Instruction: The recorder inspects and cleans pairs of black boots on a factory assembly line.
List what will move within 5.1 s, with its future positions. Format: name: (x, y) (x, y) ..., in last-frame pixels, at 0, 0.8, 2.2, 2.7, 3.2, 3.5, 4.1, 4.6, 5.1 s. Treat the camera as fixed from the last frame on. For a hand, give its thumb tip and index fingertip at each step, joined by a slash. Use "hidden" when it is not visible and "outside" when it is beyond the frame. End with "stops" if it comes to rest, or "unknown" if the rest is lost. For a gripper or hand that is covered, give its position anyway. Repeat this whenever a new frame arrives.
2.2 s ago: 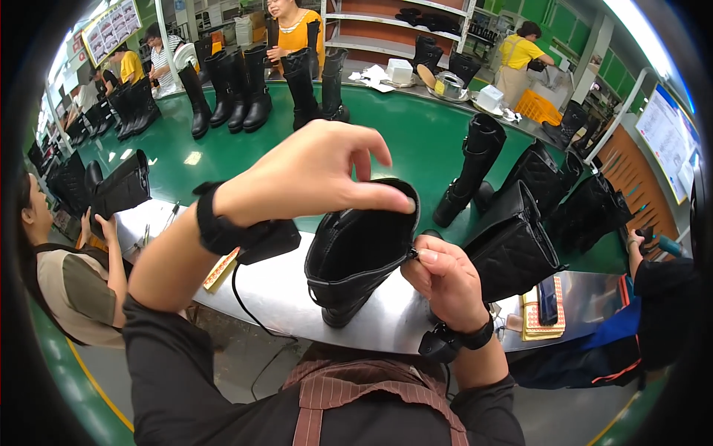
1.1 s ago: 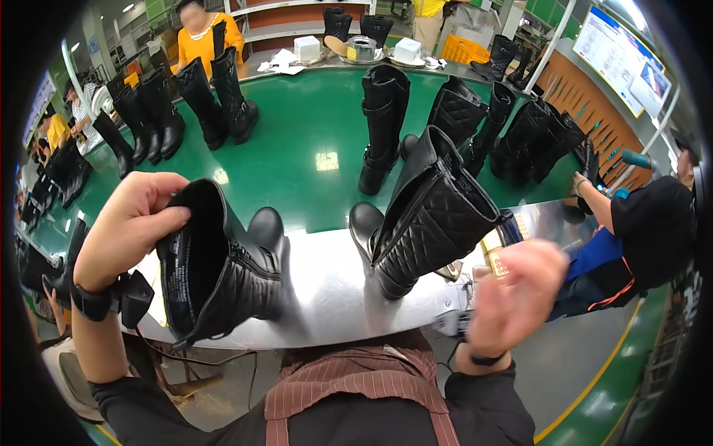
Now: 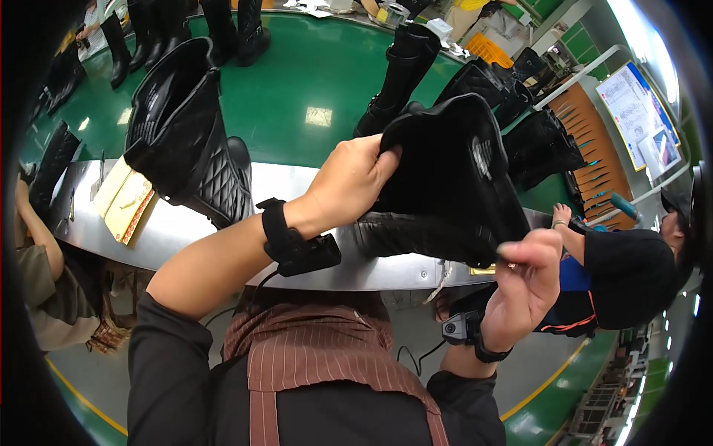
black quilted tall boot: (192, 145) (192, 145) (192, 145) (204, 144) (225, 155) (202, 151) (227, 192) (228, 188) (212, 195)
black quilted tall boot: (446, 184) (438, 174) (399, 179) (390, 182) (391, 179) (392, 179) (385, 208) (386, 210) (391, 206)
left hand: (397, 157)/(395, 158) (361, 228)/(357, 235) (233, 268)/(213, 261) (263, 231)/(232, 198) (264, 238)/(251, 217) (258, 232)/(242, 200) (251, 219)/(272, 213) (250, 223)/(271, 214) (267, 220)/(283, 213)
right hand: (491, 268)/(504, 249) (380, 246)/(390, 221) (344, 258)/(352, 233) (339, 252)/(352, 225) (339, 250)/(349, 224) (332, 252)/(354, 220) (347, 234)/(334, 216) (337, 243)/(338, 220) (347, 237)/(345, 213)

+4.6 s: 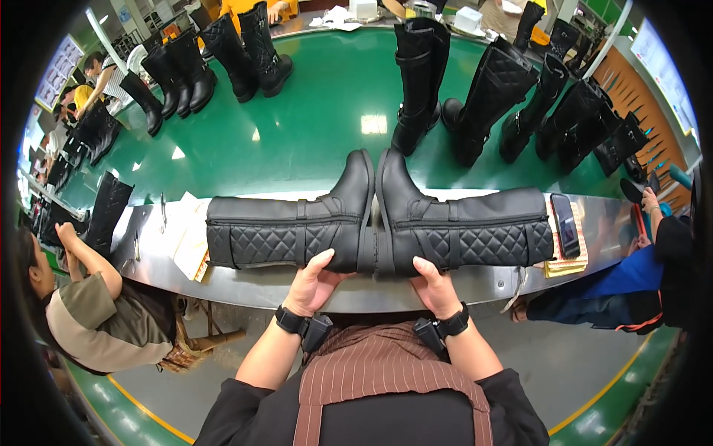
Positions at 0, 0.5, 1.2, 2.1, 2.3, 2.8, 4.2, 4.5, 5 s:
black quilted tall boot: (299, 226) (286, 231) (254, 187) (243, 195) stops
black quilted tall boot: (459, 226) (464, 221) (479, 203) (454, 207) (467, 194) (484, 222) (486, 215) (504, 233) (526, 262)
left hand: (325, 252)/(345, 241) (341, 247)/(357, 238) (305, 246)/(290, 231) (386, 254)/(381, 241) (408, 280)/(411, 248) (288, 226)/(289, 280) (337, 253)/(328, 289) (366, 226)/(374, 216) (419, 178)/(429, 185)
right hand: (414, 263)/(412, 239) (423, 256)/(419, 231) (432, 261)/(444, 245) (407, 277)/(411, 246) (429, 268)/(447, 231) (477, 283)/(466, 301) (443, 261)/(449, 242) (461, 268)/(466, 249) (501, 293)/(505, 266)

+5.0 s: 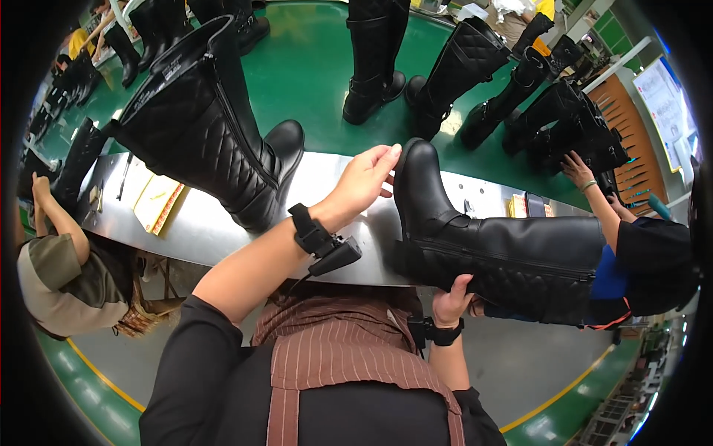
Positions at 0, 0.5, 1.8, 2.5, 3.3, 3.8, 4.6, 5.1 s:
black quilted tall boot: (212, 139) (212, 139) (211, 134) (226, 179) (190, 180) (415, 198) (312, 98) (318, 97)
black quilted tall boot: (496, 251) (492, 256) (456, 184) (460, 213) (295, 218) (477, 253) (407, 125) (413, 121)
left hand: (396, 147)/(405, 158) (406, 180)/(411, 154) (272, 215)/(265, 188) (299, 217)/(312, 199) (327, 264)/(333, 239) (297, 192)/(317, 177) (273, 193)/(311, 184) (275, 190)/(310, 182)
right hand: (467, 278)/(473, 253) (460, 286)/(465, 259) (380, 251)/(394, 225) (379, 251)/(385, 224) (370, 236)/(407, 186) (406, 216)/(382, 207) (428, 230)/(401, 210) (430, 226)/(406, 206)

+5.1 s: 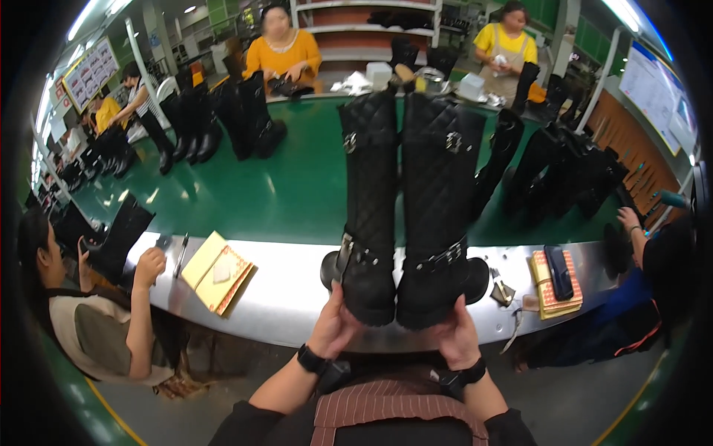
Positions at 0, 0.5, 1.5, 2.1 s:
black quilted tall boot: (368, 212) (369, 216) (464, 288) (352, 239)
black quilted tall boot: (438, 212) (438, 218) (510, 333) (425, 224)
left hand: (333, 281)/(360, 272) (334, 284)/(365, 277) (380, 305)/(406, 306) (397, 323)/(394, 292)
right hand: (462, 295)/(441, 282) (463, 296)/(442, 284) (459, 346)/(440, 298) (411, 309)/(415, 287)

